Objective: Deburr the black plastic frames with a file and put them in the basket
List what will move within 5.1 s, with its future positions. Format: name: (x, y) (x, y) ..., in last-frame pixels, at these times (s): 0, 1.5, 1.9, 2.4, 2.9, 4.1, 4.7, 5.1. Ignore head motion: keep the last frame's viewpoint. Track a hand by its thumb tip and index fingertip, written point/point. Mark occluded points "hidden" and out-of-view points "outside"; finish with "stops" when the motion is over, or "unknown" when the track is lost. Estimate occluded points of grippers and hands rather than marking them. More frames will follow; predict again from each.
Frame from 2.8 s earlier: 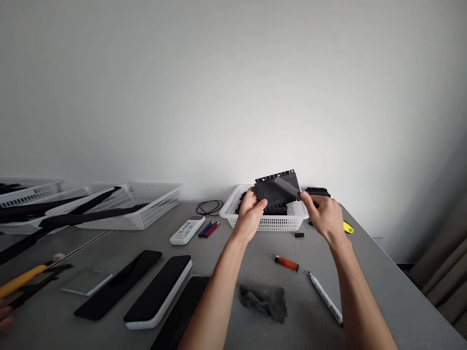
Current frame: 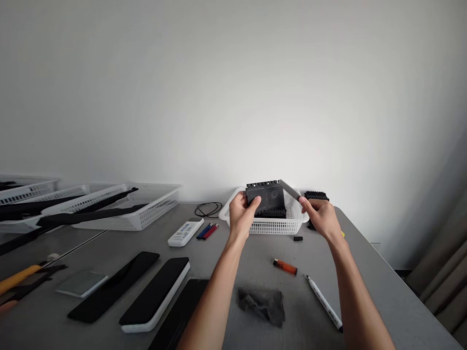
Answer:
black plastic frame: (266, 196) (266, 198) (261, 202) (264, 204) (265, 204) (275, 209) (279, 198) (267, 204)
metal file with yellow and black handle: (309, 206) (298, 214) (302, 207) (303, 216) (304, 216) (307, 207) stops
left hand: (263, 196)/(256, 193) (270, 200)/(253, 187) (267, 204)/(246, 196) (264, 207)/(248, 199) (263, 207)/(248, 198) (265, 211)/(257, 206) (274, 204)/(258, 180) (264, 204)/(257, 193)
right hand: (299, 200)/(306, 218) (281, 210)/(292, 223) (292, 209)/(296, 221) (289, 209)/(300, 224) (290, 209)/(302, 223) (292, 206)/(300, 214) (296, 201)/(296, 195) (292, 205)/(294, 206)

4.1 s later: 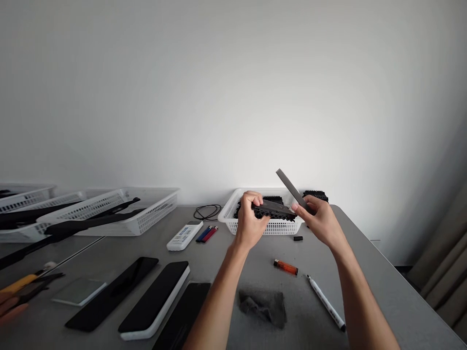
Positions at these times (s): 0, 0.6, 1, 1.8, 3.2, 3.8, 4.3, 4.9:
black plastic frame: (274, 210) (279, 199) (267, 205) (273, 210) (278, 196) (276, 195) (273, 211) (270, 199)
metal file with yellow and black handle: (306, 207) (311, 205) (309, 208) (310, 217) (315, 208) (314, 207) (313, 210) (319, 250)
left hand: (265, 212)/(257, 208) (273, 205)/(257, 181) (263, 205)/(256, 194) (266, 210)/(264, 203) (277, 213)/(260, 183) (271, 201)/(257, 184) (270, 210)/(265, 197) (268, 206)/(254, 201)
right hand: (292, 207)/(300, 214) (295, 201)/(296, 195) (292, 205)/(293, 206) (292, 211)/(314, 226) (292, 200)/(294, 193) (293, 197)/(293, 195) (300, 198)/(301, 201) (314, 250)/(306, 243)

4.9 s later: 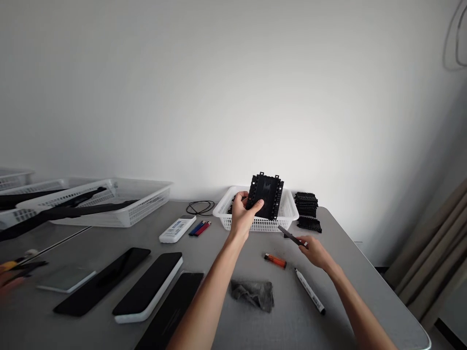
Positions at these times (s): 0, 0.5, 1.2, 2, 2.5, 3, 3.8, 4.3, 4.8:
black plastic frame: (266, 196) (251, 240) (261, 234) (274, 239) (274, 250) (279, 242) (270, 246) (270, 247) (262, 242)
metal file with yellow and black handle: (306, 245) (312, 261) stops
gray sanding cloth: (252, 294) (252, 294) (252, 294) (277, 258) (291, 237) (298, 232) (288, 241) (292, 232) (273, 243)
left hand: (264, 202)/(251, 197) (252, 247)/(244, 238) (260, 239)/(251, 234) (269, 241)/(262, 235) (269, 242)/(262, 234) (275, 248)/(269, 233) (260, 236)/(274, 239) (256, 234)/(275, 241) (249, 231)/(266, 233)
right hand: (302, 246)/(295, 240) (305, 258)/(298, 254) (257, 285)/(252, 269) unknown

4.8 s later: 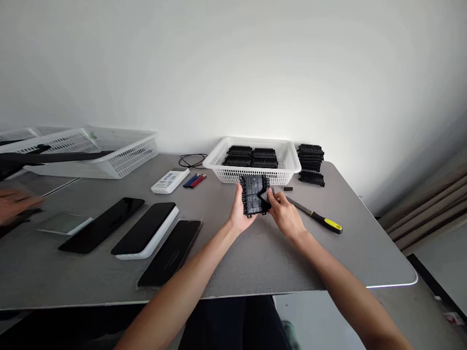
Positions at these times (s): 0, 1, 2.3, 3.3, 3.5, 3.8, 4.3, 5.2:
black plastic frame: (255, 194) (256, 195) (266, 204) (272, 206) (269, 206) (269, 205) (257, 197) (267, 204)
gray sanding cloth: (268, 195) (268, 196) (273, 193) (271, 190) (267, 190) (267, 192) (264, 216) (271, 188)
left hand: (240, 183)/(260, 185) (241, 184)/(260, 186) (254, 190)/(272, 191) (261, 195)/(277, 192) (257, 193)/(274, 191) (258, 193)/(275, 193) (241, 186)/(262, 189) (255, 191)/(273, 192)
right hand: (273, 207)/(266, 191) (275, 209)/(267, 193) (274, 209)/(270, 196) (278, 203)/(270, 185) (273, 205)/(264, 190) (275, 207)/(265, 191) (267, 215)/(263, 215) (280, 202)/(273, 187)

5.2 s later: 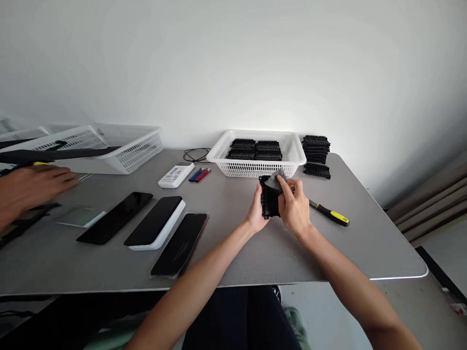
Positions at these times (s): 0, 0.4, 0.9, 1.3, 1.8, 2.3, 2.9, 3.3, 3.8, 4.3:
black plastic frame: (271, 196) (269, 193) (272, 195) (272, 195) (267, 193) (267, 192) (266, 191) (264, 191) (266, 196) (260, 194)
gray sanding cloth: (275, 181) (267, 191) (279, 180) (270, 189) (275, 181) (253, 202) (256, 201) (269, 188) (278, 182) (273, 191)
right hand: (284, 195)/(277, 179) (270, 207)/(263, 197) (290, 192)/(281, 181) (272, 205)/(264, 190) (284, 198)/(275, 181) (264, 216)/(253, 201) (267, 213)/(255, 198) (279, 203)/(270, 181) (289, 194)/(278, 178) (282, 199)/(272, 189)

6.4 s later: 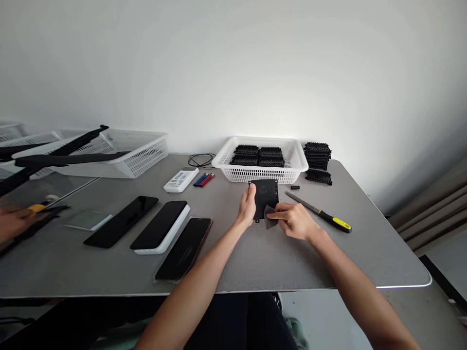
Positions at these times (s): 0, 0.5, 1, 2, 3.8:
black plastic frame: hidden (270, 204) (274, 206) (276, 208) (281, 196)
gray sanding cloth: (271, 217) (271, 198) (283, 186) (278, 189) hidden
right hand: (282, 217)/(266, 217) (282, 209)/(268, 199) (292, 201)/(281, 185) (288, 202)/(275, 187) unknown

